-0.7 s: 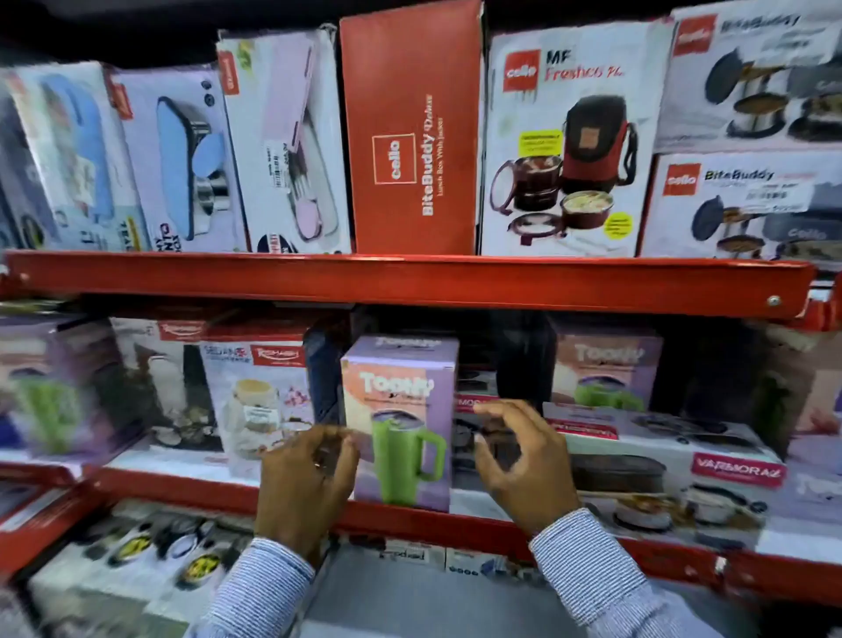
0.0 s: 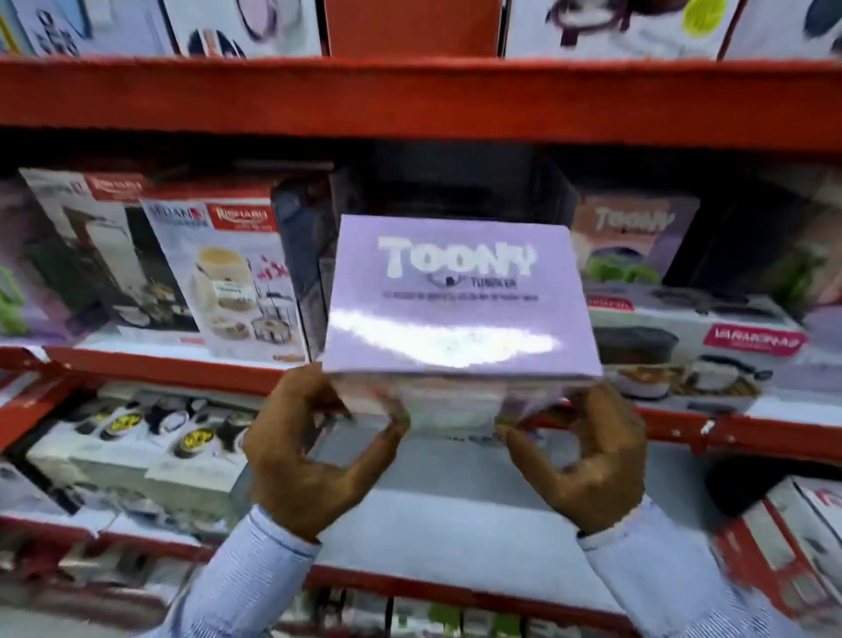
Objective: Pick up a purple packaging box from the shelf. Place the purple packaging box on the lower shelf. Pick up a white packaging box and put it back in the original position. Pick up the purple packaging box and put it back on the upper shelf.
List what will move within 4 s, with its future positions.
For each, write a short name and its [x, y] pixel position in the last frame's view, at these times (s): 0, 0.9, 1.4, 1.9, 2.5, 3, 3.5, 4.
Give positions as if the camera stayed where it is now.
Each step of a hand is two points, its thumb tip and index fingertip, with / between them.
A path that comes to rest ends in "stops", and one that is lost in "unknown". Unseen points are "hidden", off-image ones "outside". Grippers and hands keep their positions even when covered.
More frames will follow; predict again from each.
purple Toony tumbler box: [458, 329] [484, 514] [495, 480] [495, 480] [495, 480] [495, 480] [502, 504] [718, 440]
white Varmora lunch box carton: [691, 349] [691, 349] [691, 349] [592, 307] [403, 324] stops
left hand: [389, 411]/[354, 389] [415, 554]/[433, 521] [567, 373]/[535, 326] [490, 335]/[452, 278] [336, 352]/[296, 312] [377, 482]/[365, 445] [464, 556]/[449, 495] [554, 471]/[518, 393]
right hand: [514, 410]/[537, 372] [526, 561]/[526, 521] [739, 389]/[818, 363] [648, 373]/[691, 329] [474, 374]/[499, 323] [589, 469]/[578, 444] [528, 553]/[528, 490] [674, 469]/[670, 393]

